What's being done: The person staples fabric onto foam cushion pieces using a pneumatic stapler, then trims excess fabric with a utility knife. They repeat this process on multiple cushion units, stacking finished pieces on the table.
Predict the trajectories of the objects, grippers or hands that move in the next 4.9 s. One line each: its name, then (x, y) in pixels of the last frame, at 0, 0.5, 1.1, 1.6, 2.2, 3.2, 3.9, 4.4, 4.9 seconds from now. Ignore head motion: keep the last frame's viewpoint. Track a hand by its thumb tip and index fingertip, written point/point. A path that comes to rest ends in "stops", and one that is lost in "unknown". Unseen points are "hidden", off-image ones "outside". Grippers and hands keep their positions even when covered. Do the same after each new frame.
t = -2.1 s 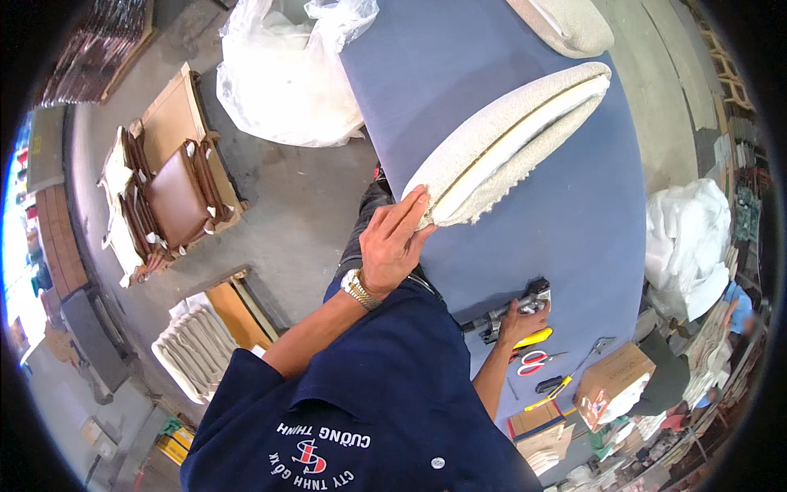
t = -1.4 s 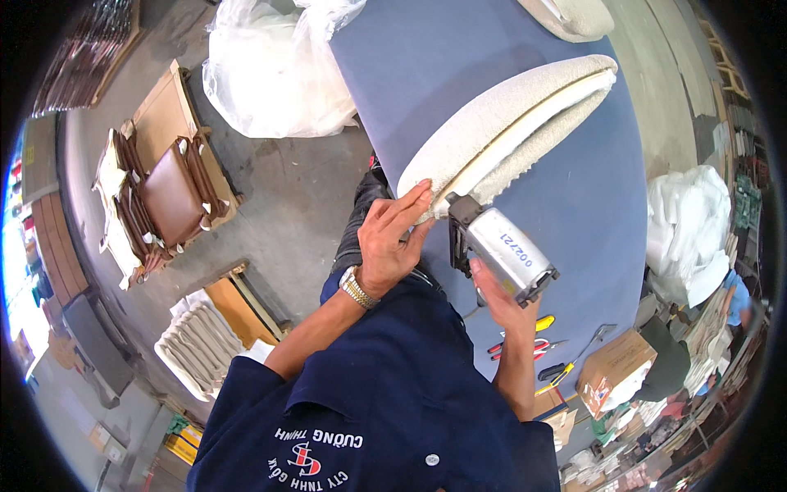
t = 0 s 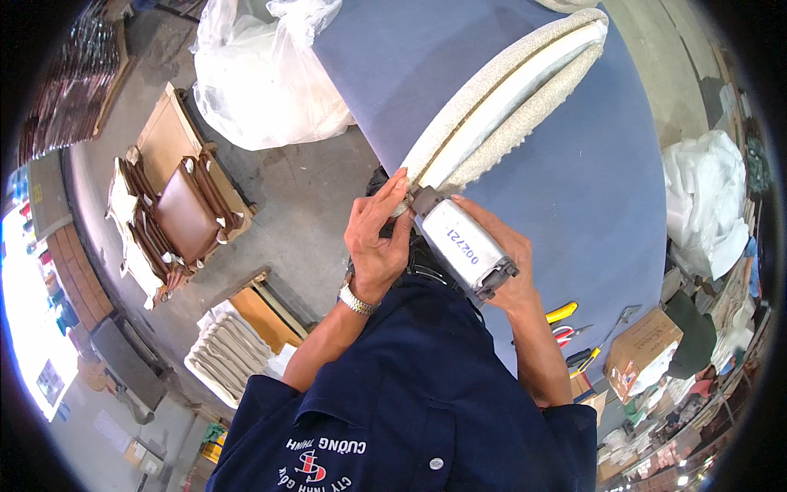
silver pneumatic stapler: (462, 245) (464, 247) (465, 250) (540, 282) (537, 284) (531, 305) stops
beige cushion with frayed edge: (502, 108) (504, 112) (505, 116) (516, 125) (521, 152) (520, 152) (485, 275) (493, 255) (503, 262)
left hand: (409, 213)/(405, 183) (410, 224)/(408, 195) (417, 224)/(412, 192) (448, 226)/(418, 173) (444, 232)/(465, 199) (484, 98)/(463, 101) (529, 273)/(548, 227) (536, 258)/(578, 237) (533, 270)/(574, 235)
right hand: (450, 253)/(458, 200) (450, 260)/(453, 204) (457, 256)/(459, 204) (529, 285)/(558, 275) (522, 269)/(542, 256) (602, 119)/(594, 108) (550, 281)/(574, 261) (552, 266)/(582, 248) (548, 283)/(581, 257)

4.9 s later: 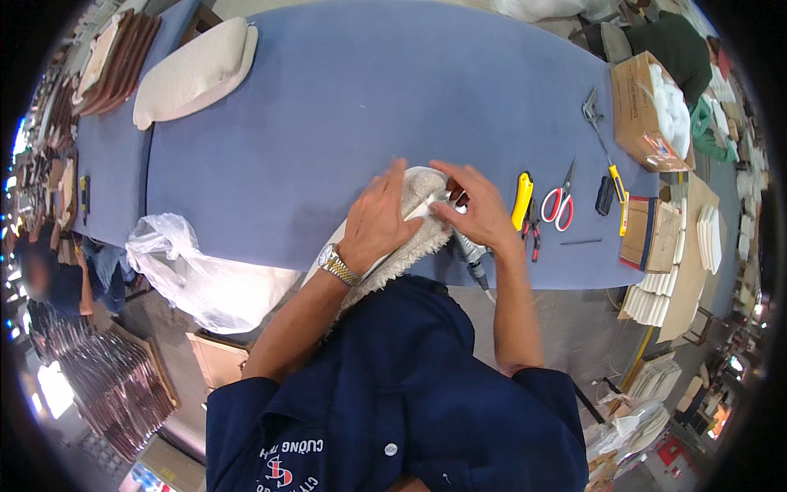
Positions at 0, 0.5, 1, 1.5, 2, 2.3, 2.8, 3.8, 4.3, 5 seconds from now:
beige cushion with frayed edge: (379, 246) (364, 259) (374, 250) (380, 266) (327, 216) (405, 182) (378, 165) (375, 202) (429, 321) (460, 421)
left hand: (418, 218)/(404, 162) (428, 229)/(399, 181) (421, 219)/(398, 173) (314, 270)/(303, 269) (267, 305)/(249, 270) (393, 281)/(375, 240) (369, 267)/(339, 217) (283, 248)/(282, 235) (306, 449)/(272, 414) (463, 446)/(480, 420)
right hand: (436, 211)/(434, 162) (460, 210)/(415, 186) (438, 205)/(426, 174) (460, 174)/(441, 178) (460, 76)/(433, 73) (499, 77)/(467, 66) (409, 138)/(396, 136) (473, 151)/(466, 134) (417, 287)/(400, 254) (431, 435)/(432, 416)

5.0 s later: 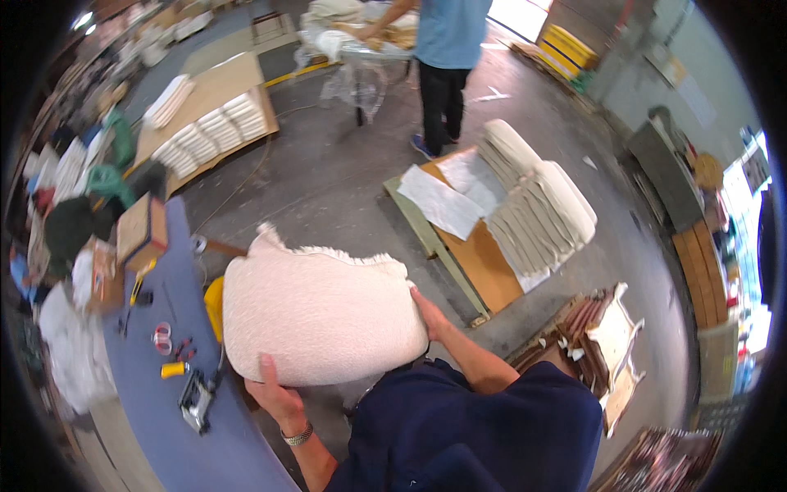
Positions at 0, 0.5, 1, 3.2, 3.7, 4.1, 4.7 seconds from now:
beige cushion with frayed edge: (322, 314) (363, 252) (446, 196) hidden hidden hidden hidden
left hand: (263, 356)/(253, 341) (287, 244)/(288, 247) (405, 153)/(405, 158) (419, 351)/(419, 357) (364, 371)/(365, 376) (385, 422)/(388, 425) (378, 468)/(383, 465)
right hand: (411, 290)/(400, 295) (428, 256)/(428, 258) (489, 265)/(487, 271) (597, 223)/(584, 259) (535, 259)/(544, 283) outside/(568, 489) outside

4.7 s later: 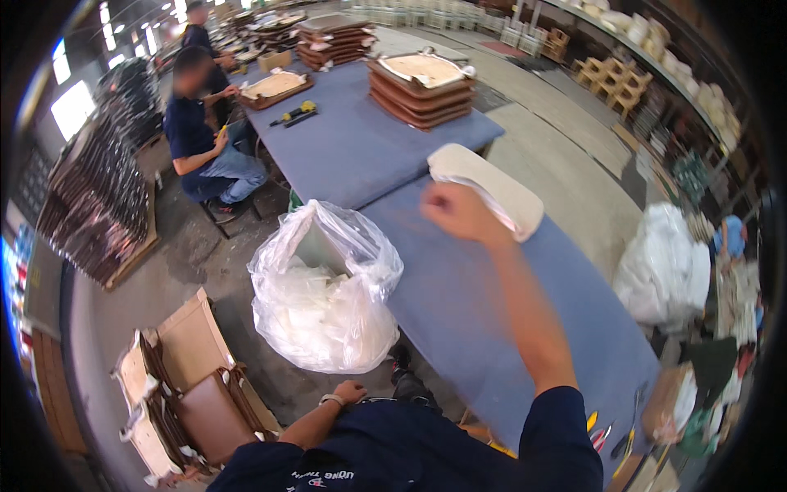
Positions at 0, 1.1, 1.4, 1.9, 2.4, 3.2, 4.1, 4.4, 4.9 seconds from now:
beige cushion with loose cover: (489, 187) (493, 270) (479, 271) (479, 271) (479, 271) (458, 283) (541, 331) (579, 355) (580, 361)
left hand: (367, 389)/(362, 385) (345, 401)/(341, 396) (319, 419)/(315, 412) (375, 402)/(372, 395) (414, 401)/(410, 396) (439, 216)/(424, 209) (603, 267)/(594, 274) (636, 314)/(632, 304) (539, 401)/(535, 370)
right hand: (429, 212)/(434, 208) (527, 323)/(547, 316) outside unknown

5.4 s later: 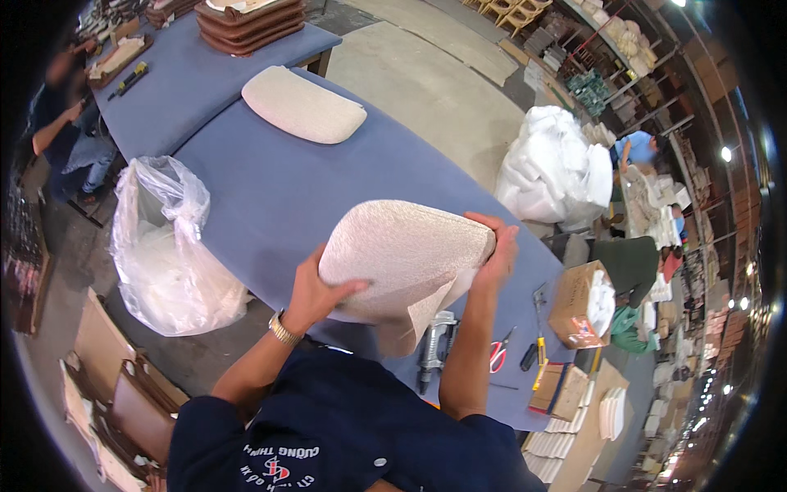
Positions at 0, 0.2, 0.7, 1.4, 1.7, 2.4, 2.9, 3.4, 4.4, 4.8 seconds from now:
beige cushion with loose cover: (406, 264) (381, 260) (331, 246) (325, 242) (321, 224) (367, 222) (348, 247) (359, 247) (368, 253) (385, 254)
left hand: (366, 284)/(346, 245) (366, 181)/(358, 158) (332, 114)/(344, 136) (315, 128)/(343, 139) (300, 259)/(316, 261) (320, 247)/(329, 246) (326, 281)/(327, 265) (323, 317)/(307, 283) (374, 185)/(387, 134) (394, 208)/(398, 177)
right hand: (514, 226)/(470, 215) (478, 241)/(441, 209) (368, 246)/(385, 208) (373, 202)/(373, 197) (359, 287)/(350, 275) (389, 242)/(370, 239) (347, 278)/(358, 259) (364, 273)/(342, 278) (389, 188)/(395, 179) (432, 179)/(437, 178)

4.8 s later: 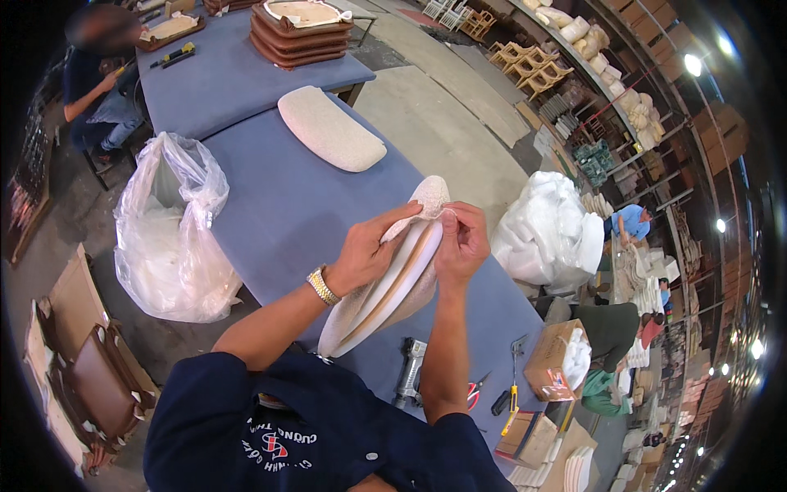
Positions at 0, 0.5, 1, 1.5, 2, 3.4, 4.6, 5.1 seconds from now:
silver pneumatic stapler: (412, 368) (412, 368) (412, 368) (412, 368) (412, 368) (417, 370) (440, 256) (437, 253)
beige cushion with loose cover: (387, 273) (363, 289) (367, 308) (355, 287) (362, 279) (378, 281) stops
left hand: (406, 231)/(414, 206) (418, 215)/(411, 220) (407, 249)/(406, 242) (422, 227)/(406, 246) (426, 233)/(406, 252) (417, 256)/(429, 239) (406, 268)/(431, 240) (434, 241)/(427, 262)
right hand: (443, 212)/(448, 212) (443, 206)/(441, 212) (424, 234)/(422, 237) (417, 232)/(415, 235) (415, 244)/(412, 246) (405, 383)/(433, 364) (436, 280)/(435, 244) (432, 276)/(434, 241)

